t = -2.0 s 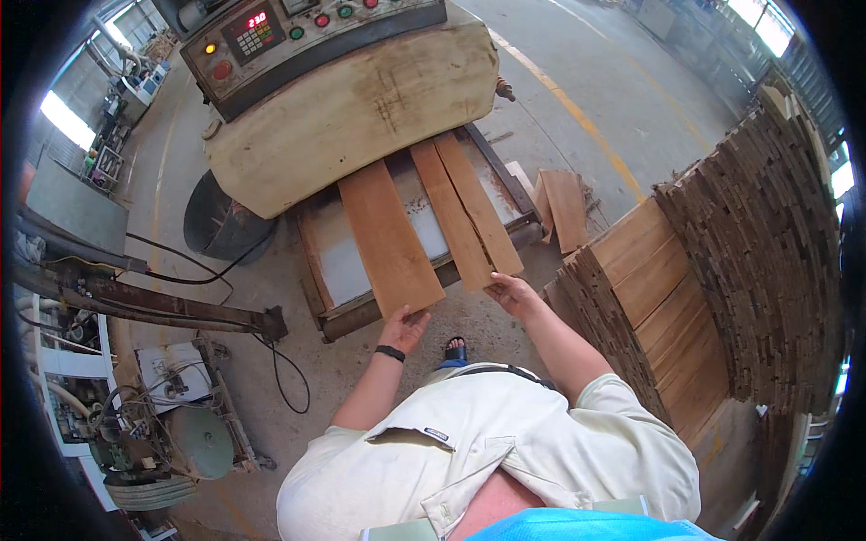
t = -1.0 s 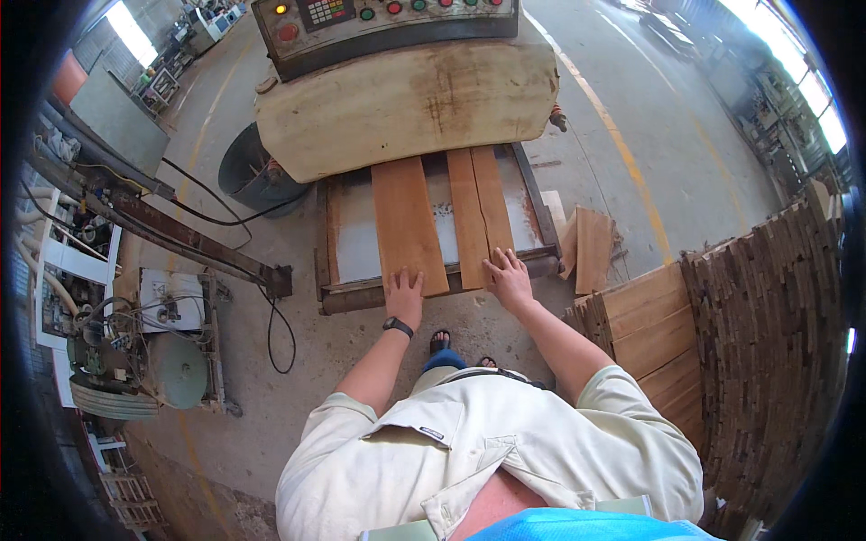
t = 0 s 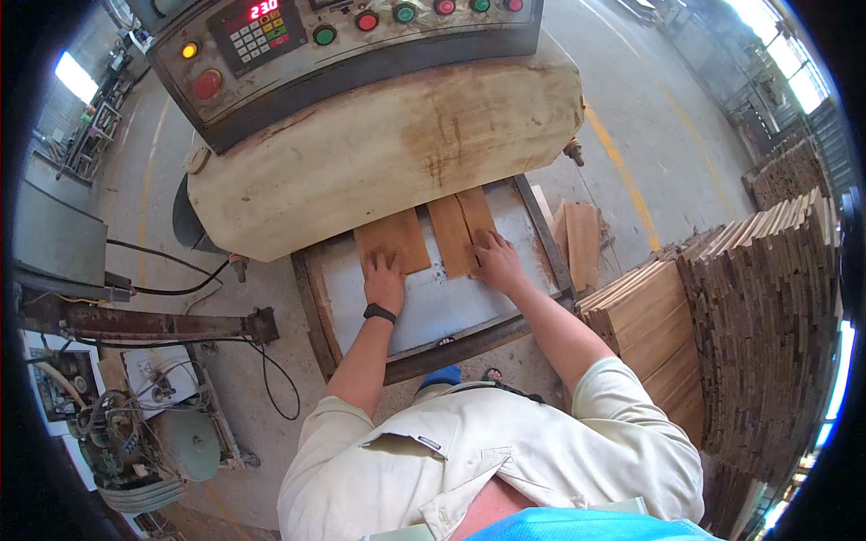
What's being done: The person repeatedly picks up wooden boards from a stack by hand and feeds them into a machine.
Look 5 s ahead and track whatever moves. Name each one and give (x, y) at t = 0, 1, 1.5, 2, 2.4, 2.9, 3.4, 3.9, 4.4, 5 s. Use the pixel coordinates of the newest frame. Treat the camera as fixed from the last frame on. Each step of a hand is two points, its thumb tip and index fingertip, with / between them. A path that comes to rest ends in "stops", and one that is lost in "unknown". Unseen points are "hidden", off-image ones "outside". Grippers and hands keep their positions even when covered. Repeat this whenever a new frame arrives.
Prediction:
narrow cracked wooden board: hidden hidden (664, 397) (664, 397) (664, 397) (664, 397) (665, 414) (685, 415) (672, 413) (653, 419)
wooden board with a knot: hidden hidden (666, 422) (666, 422) (666, 422) (666, 422) (669, 433) (680, 436) (664, 462) (650, 471)
left hand: (401, 278)/(399, 254) (518, 364)/(527, 348) (580, 466)/(594, 459) (612, 460)/(620, 455) (639, 446)/(635, 438) (628, 442)/(618, 441) (632, 441)/(629, 442) (663, 438)/(660, 438) (651, 426)/(649, 428) (628, 444)/(627, 440)
right hand: (476, 274)/(472, 246) (545, 414)/(553, 405) (466, 521)/(466, 519) (521, 500)/(522, 499) (581, 497)/(579, 494) (632, 470)/(628, 466) (643, 463)/(636, 460) (662, 462)/(655, 459) (638, 488)/(635, 483) (623, 503)/(624, 498)

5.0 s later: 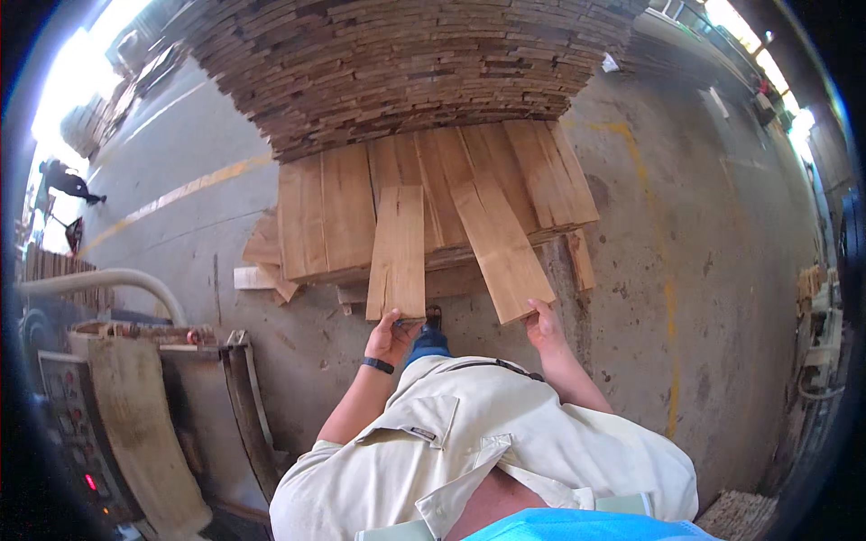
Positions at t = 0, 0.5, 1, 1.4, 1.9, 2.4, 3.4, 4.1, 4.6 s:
narrow cracked wooden board: (398, 253) (312, 367) (240, 479) (228, 484) (223, 476) (217, 469) (201, 463) (192, 457) (192, 457)
wooden board with a knot: (502, 248) (424, 306) (272, 390) (222, 419) (221, 414) (208, 414) (190, 409) (178, 407) (178, 407)
left hand: (397, 313)/(402, 305) (350, 422)/(348, 406) (289, 498)/(280, 486) (274, 492)/(272, 483) (293, 475)/(275, 477) (273, 468)/(256, 465) (236, 457)/(224, 454) (219, 450)/(209, 449) (223, 427)/(211, 420)
right hand: (531, 302)/(532, 291) (497, 350)/(487, 335) (329, 410)/(321, 392) (276, 434)/(248, 430) (280, 419)/(253, 420) (254, 420)/(232, 419) (205, 412)/(193, 412) (160, 391)/(151, 378) unknown

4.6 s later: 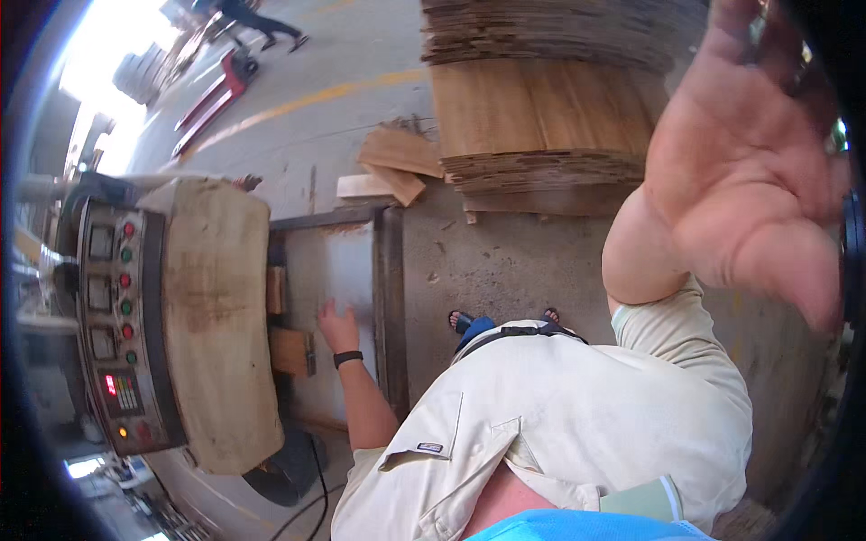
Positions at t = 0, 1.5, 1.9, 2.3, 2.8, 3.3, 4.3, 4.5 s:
plain brown wooden board: hidden (646, 112) (646, 112) (650, 112) (647, 116) (640, 108) (613, 155) (588, 192)
wooden board with a dark streak: hidden (672, 119) (672, 119) (673, 116) (676, 127) (679, 121) (681, 162) (669, 169)
left hand: (347, 307)/(330, 300) (625, 157)/(622, 145) (641, 154)/(634, 144) (655, 157)/(635, 152) (645, 163)/(630, 163) (628, 149)/(627, 152) (592, 196)/(589, 192) (574, 247)/(569, 240)
right hand: (681, 121)/(714, 40) (748, 179)/(756, 173) (694, 181)/(695, 177) (683, 159)/(691, 153) (684, 170)/(683, 174) (684, 161)/(679, 161) (683, 200)/(682, 198) (685, 212)/(682, 204)

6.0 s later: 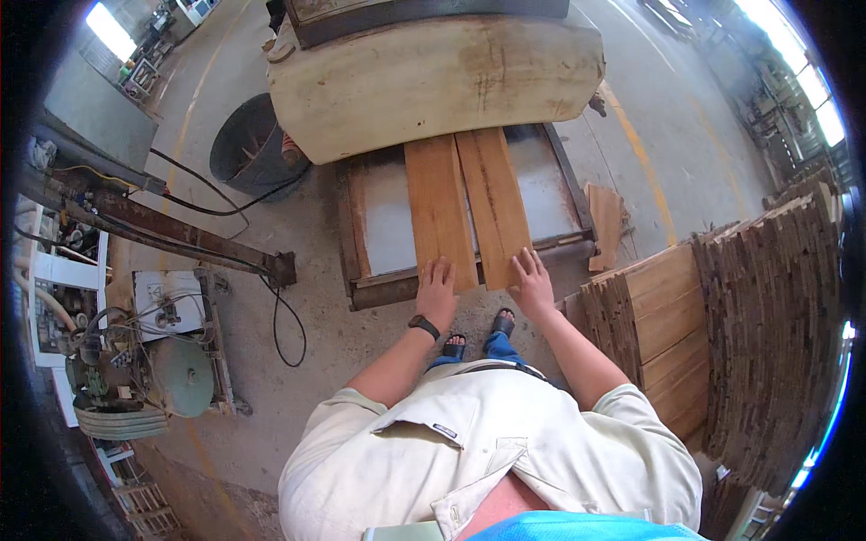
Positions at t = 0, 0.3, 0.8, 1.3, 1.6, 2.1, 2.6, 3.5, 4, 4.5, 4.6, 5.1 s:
plain brown wooden board: (440, 214) (437, 202) (438, 180) (436, 171) (426, 160) (421, 149) (421, 149) hidden hidden hidden hidden hidden
wooden board with a dark streak: (495, 207) (491, 192) (486, 172) (493, 161) (491, 151) (491, 151) (491, 151) hidden hidden hidden hidden hidden
wide rough-edged wooden board: (660, 277) (660, 277) (660, 277) (660, 277) (660, 277) (660, 277) (660, 277) (662, 277) (681, 274) (650, 309) (641, 314) (582, 273)
wide smooth wooden board: (668, 325) (668, 325) (668, 325) (668, 325) (668, 325) (668, 325) (668, 325) (670, 321) (693, 327) (662, 372) (662, 373) (652, 325)
left hand: (457, 297)/(451, 267) (453, 269)/(448, 243) (448, 227)/(445, 203) (437, 202)/(437, 178) (452, 193)/(447, 172) (579, 329)/(583, 311) (608, 315)/(594, 312) (629, 284)/(619, 293) (659, 282)/(654, 285) (625, 325)/(620, 321) (615, 332)/(611, 327) (530, 330)/(530, 311)
right hand: (512, 290)/(515, 259) (509, 253)/(510, 226) (500, 208)/(500, 193) (498, 206)/(498, 190) (562, 296)/(565, 286) (562, 424)/(561, 424) (615, 390)/(611, 387) (642, 355)/(628, 354) (676, 356)/(669, 355) (642, 408)/(640, 403) (643, 410)/(642, 404) (643, 391)/(645, 373)

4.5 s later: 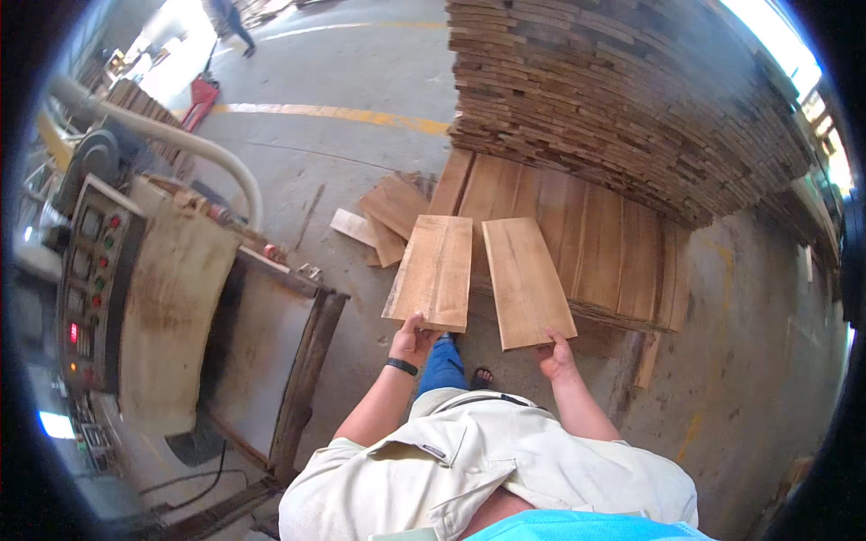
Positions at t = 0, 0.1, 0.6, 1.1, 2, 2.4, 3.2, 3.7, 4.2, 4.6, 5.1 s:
wide rough-edged wooden board: (432, 270) (421, 291) (288, 372) (241, 424) (245, 397) (233, 384) (217, 372) (212, 370) (212, 370) hidden hidden
wide smooth wooden board: (528, 281) (527, 284) (421, 303) (288, 353) (261, 349) (246, 338) (232, 330) (227, 325) (227, 325) hidden hidden
left hand: (421, 315)/(424, 309) (412, 335)/(415, 328) (312, 434)/(311, 415) (282, 464)/(282, 451) (307, 429)/(291, 418) (287, 410)/(270, 400) (247, 385)/(234, 375) (274, 381)/(264, 369) (420, 381)/(418, 363) (491, 357)/(490, 342) (518, 303)/(518, 309)
right hand: (548, 329)/(546, 322) (549, 330)/(547, 322) (484, 355)/(478, 332) (345, 370)/(344, 360) (330, 368)/(308, 356) (296, 344)/(280, 337) (273, 332)/(256, 321) (348, 346)/(337, 334) (541, 452)/(545, 449) (539, 444)/(543, 442) (576, 362)/(576, 360)

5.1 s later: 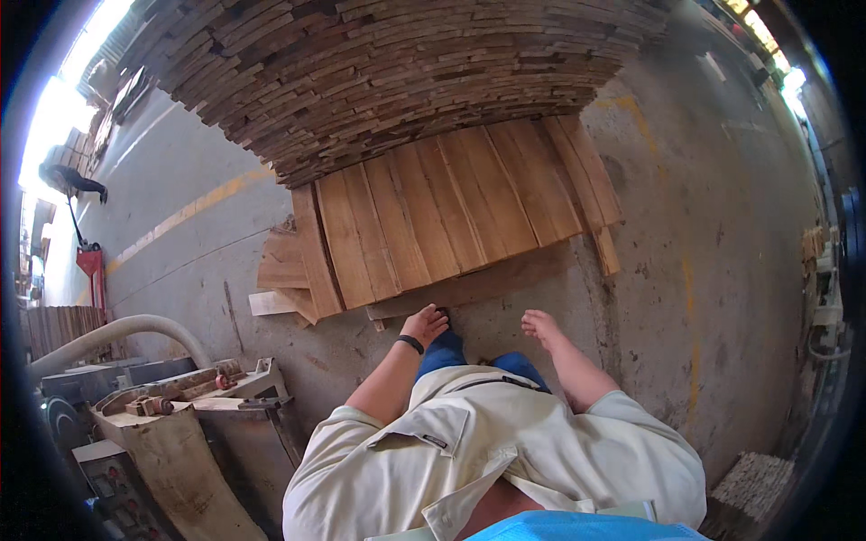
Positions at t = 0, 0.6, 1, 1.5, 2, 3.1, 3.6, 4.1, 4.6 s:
wide wooden board with a center seam: (441, 210) (441, 210) (425, 212) (422, 203) (387, 246) (330, 529) outside (295, 527) (280, 525)
wide pale-edged wooden board: (491, 195) (491, 195) (479, 191) (489, 184) (491, 223) (378, 399) (304, 472) (271, 479) (255, 474)
left hand: (431, 305)/(436, 307) (444, 269)/(451, 276) (440, 263)/(448, 279) (437, 243)/(445, 243) (396, 289)/(404, 286) (383, 523)/(368, 508) (370, 540)/(362, 528) (339, 516)/(341, 500) (314, 514)/(318, 499)
right hand: (524, 318)/(525, 313) (515, 245)/(511, 251) (509, 240)/(504, 247) (521, 220)/(513, 227) (528, 268)/(520, 269) (467, 400)/(447, 381) (353, 462)/(348, 453) (317, 468)/(319, 461) (285, 462)/(288, 455)

